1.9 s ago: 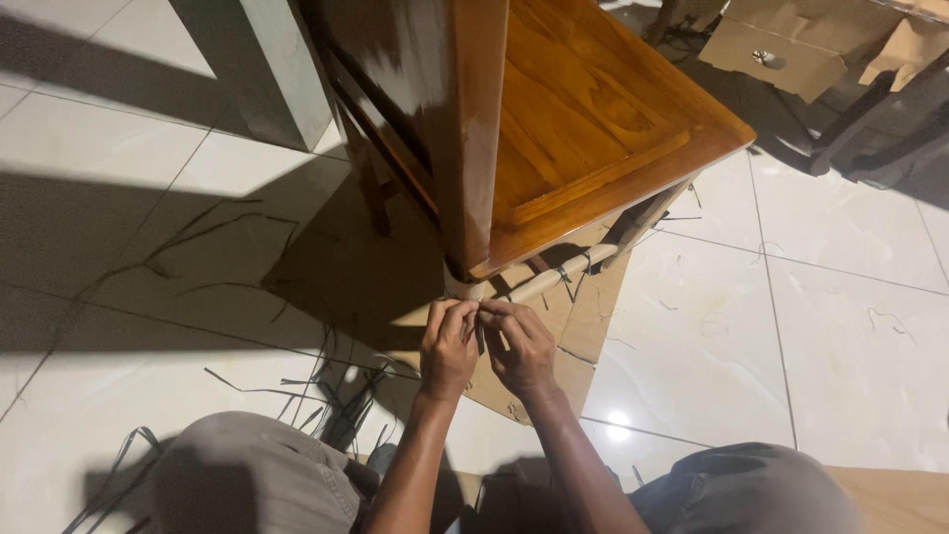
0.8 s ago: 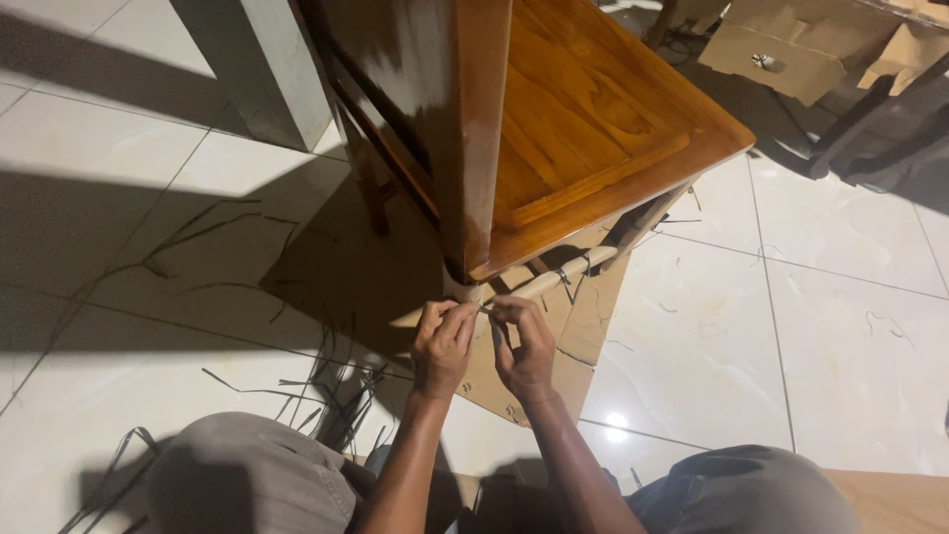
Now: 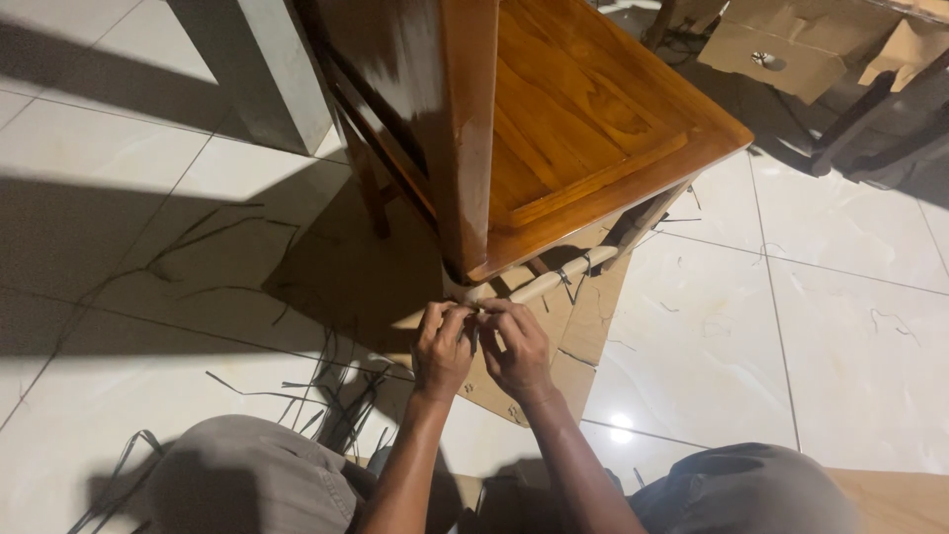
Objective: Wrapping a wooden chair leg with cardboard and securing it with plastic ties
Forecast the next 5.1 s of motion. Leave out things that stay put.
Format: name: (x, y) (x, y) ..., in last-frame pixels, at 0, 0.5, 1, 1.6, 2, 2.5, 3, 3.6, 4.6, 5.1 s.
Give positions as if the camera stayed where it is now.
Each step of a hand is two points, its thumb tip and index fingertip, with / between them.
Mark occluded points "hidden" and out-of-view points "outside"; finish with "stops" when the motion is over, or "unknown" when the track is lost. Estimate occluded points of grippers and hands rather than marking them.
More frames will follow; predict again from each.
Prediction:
left hand: (465, 317)/(474, 313) (471, 314)/(475, 310) (474, 319)/(474, 314) (466, 323)/(475, 312) (468, 317)/(475, 315) (467, 316)/(474, 314) (467, 316)/(474, 314) (465, 317)/(470, 315) (463, 319)/(468, 319) (449, 313)/(450, 316)

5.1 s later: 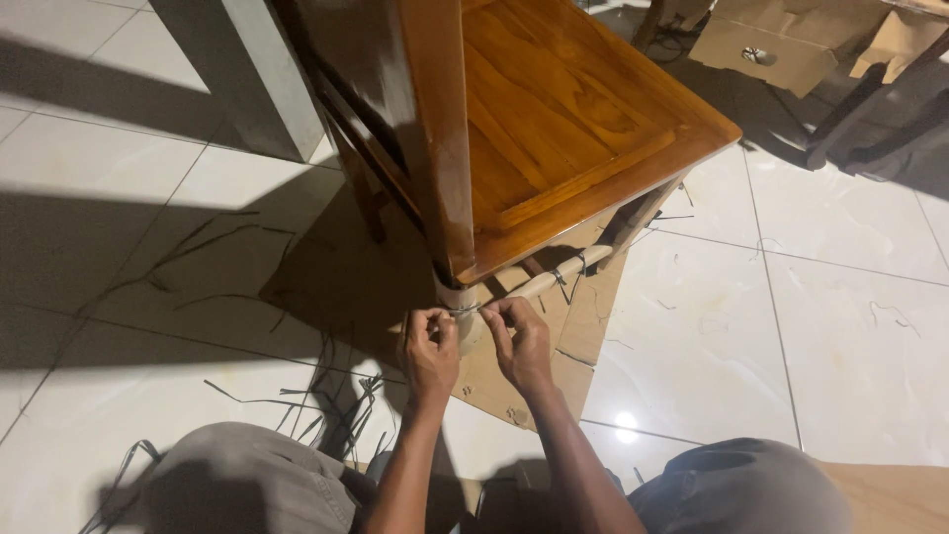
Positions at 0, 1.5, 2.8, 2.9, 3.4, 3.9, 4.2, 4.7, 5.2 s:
left hand: (443, 315)/(444, 318) (460, 316)/(453, 313) (481, 342)/(469, 340) (475, 322)/(459, 321) (477, 308)/(457, 322) (449, 391)/(433, 374) (412, 421)/(396, 410) (382, 444)/(364, 445) (375, 442)/(365, 430)
right hand: (483, 311)/(487, 315) (520, 294)/(520, 314) (469, 347)/(476, 320) (467, 349)/(472, 324) (477, 369)/(481, 353) (463, 398)/(464, 390) (437, 426)/(437, 411) (422, 435)/(421, 424) (429, 435)/(426, 424)

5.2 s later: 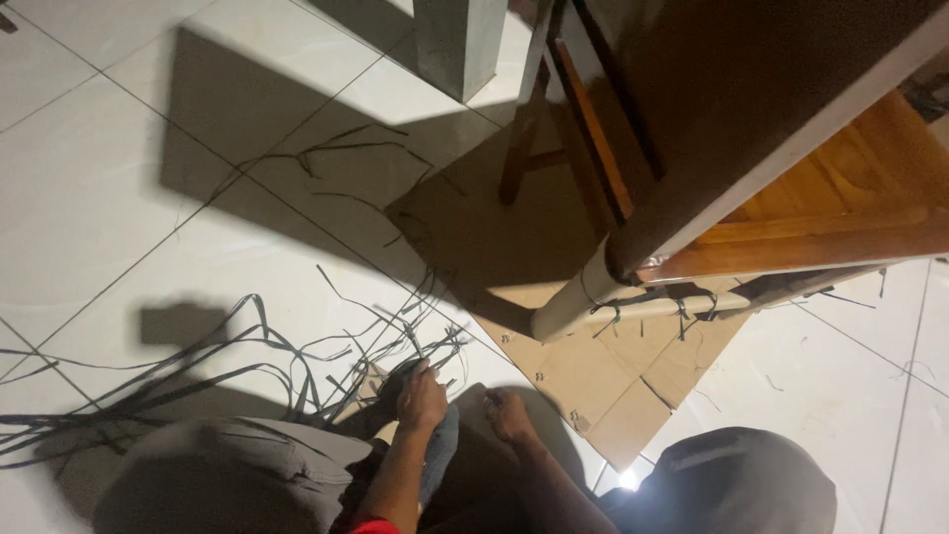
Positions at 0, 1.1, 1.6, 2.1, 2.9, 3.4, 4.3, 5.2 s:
black plastic tie: hidden (440, 344) (423, 325) (471, 334) (489, 341) (491, 349) (516, 349) (597, 357)
left hand: (441, 387)/(435, 372) (437, 365)/(440, 361) (426, 326)/(422, 325) (473, 320)/(466, 318) (494, 340)/(493, 340) (472, 317)/(470, 320) (495, 340)/(498, 366) (572, 373)/(578, 373)
right hand: (488, 404)/(487, 393) (496, 410)/(494, 404) (495, 411)/(493, 401) (508, 356)/(501, 352) (499, 356)/(493, 360) (501, 370)/(503, 379) (539, 373)/(527, 375) (619, 374)/(607, 379)

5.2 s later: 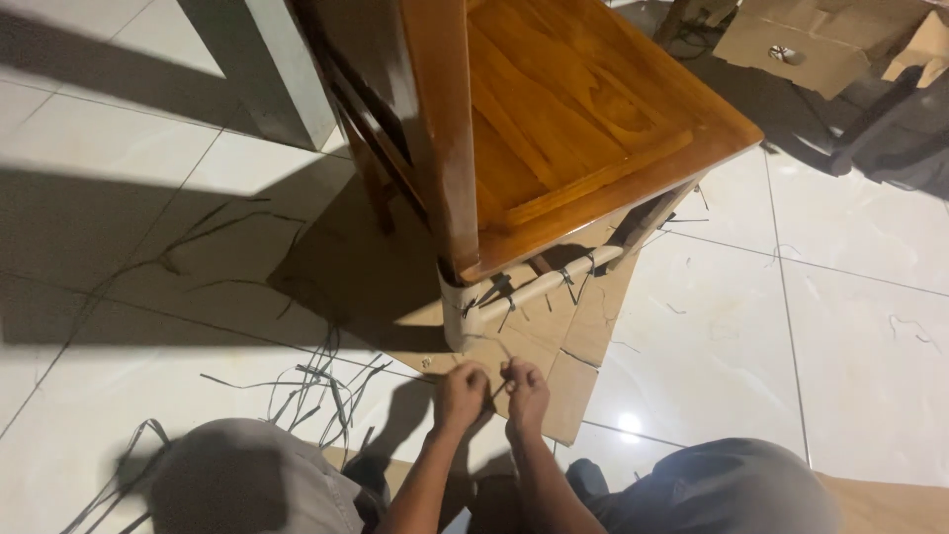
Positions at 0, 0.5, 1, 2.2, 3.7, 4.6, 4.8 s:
black plastic tie: (495, 353) (459, 341) (452, 347) (456, 347) (464, 357) (451, 351) (448, 353)
left hand: (480, 377)/(486, 374) (441, 322)/(433, 327) (424, 321)/(412, 309) (458, 347)/(460, 343) (469, 340)/(468, 350) (447, 372)/(452, 356) (453, 374)/(451, 359)
right hand: (518, 361)/(510, 369) (478, 306)/(479, 315) (479, 316)/(473, 324) (464, 359)/(464, 362) (461, 388)/(460, 377) (451, 351)/(455, 352) (450, 348)/(455, 352)

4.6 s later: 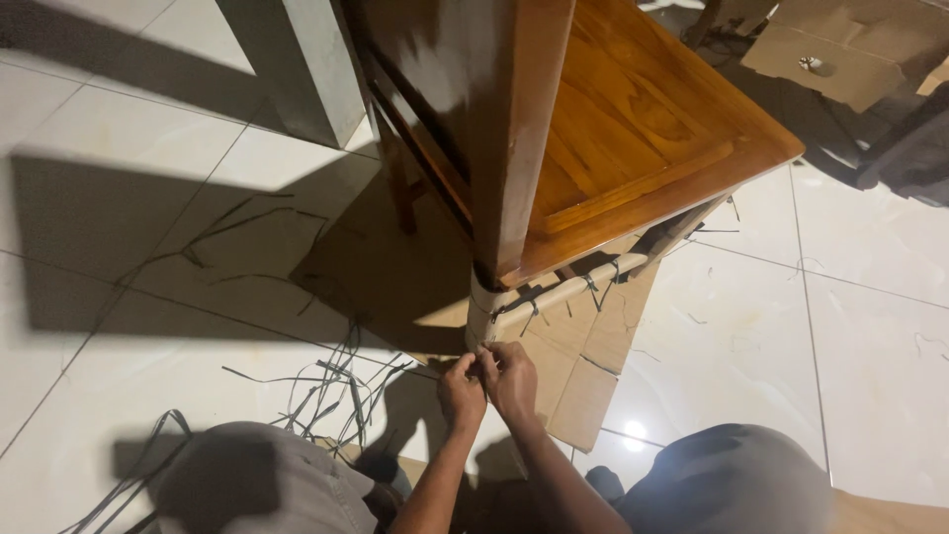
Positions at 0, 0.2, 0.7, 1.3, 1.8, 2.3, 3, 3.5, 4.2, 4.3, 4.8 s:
left hand: (474, 373)/(480, 357) (480, 376)/(479, 361) (472, 367)/(475, 367) (464, 333)/(447, 346) (483, 343)/(482, 347) (478, 360)/(481, 346) (467, 343)/(463, 345) (472, 348)/(476, 348) (469, 346)/(474, 346) (473, 351)/(480, 351) (472, 357)/(476, 352)
right hand: (482, 352)/(485, 354) (479, 350)/(484, 354) (483, 359)/(483, 358) (487, 357)/(486, 360) (491, 348)/(490, 351) (489, 367)/(482, 353) (506, 361)/(499, 349) (506, 350)/(497, 356) (507, 351)/(502, 341) (508, 346)/(504, 338) (495, 361)/(499, 350)

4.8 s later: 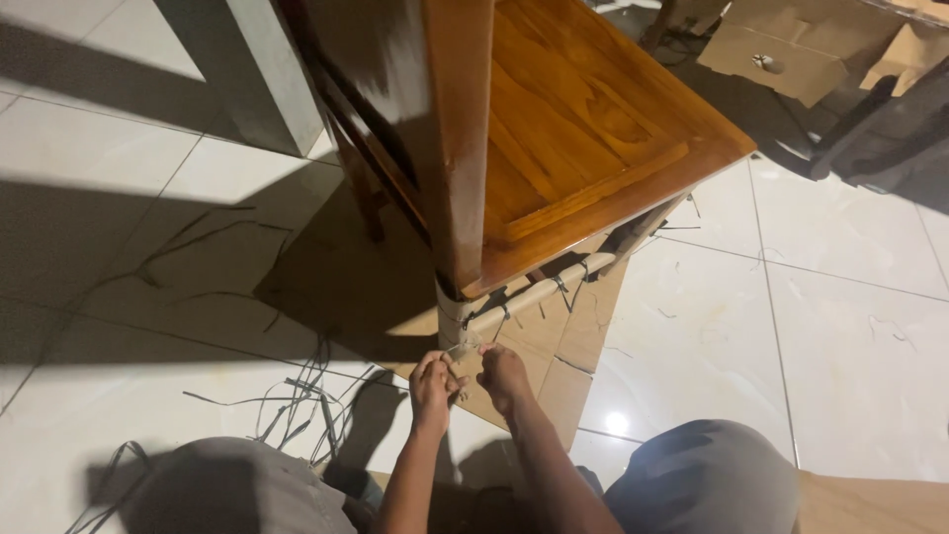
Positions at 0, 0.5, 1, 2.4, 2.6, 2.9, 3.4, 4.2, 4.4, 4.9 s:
left hand: (446, 364)/(451, 359) (471, 373)/(477, 365) (465, 376)/(474, 370) (452, 367)/(458, 363) (452, 347)/(454, 350) (455, 352)/(456, 353) (457, 352)/(458, 356) (458, 357)/(457, 353) stops
right hand: (472, 366)/(475, 355) (474, 375)/(469, 377) (474, 352)/(475, 354) (467, 360)/(463, 359) stops

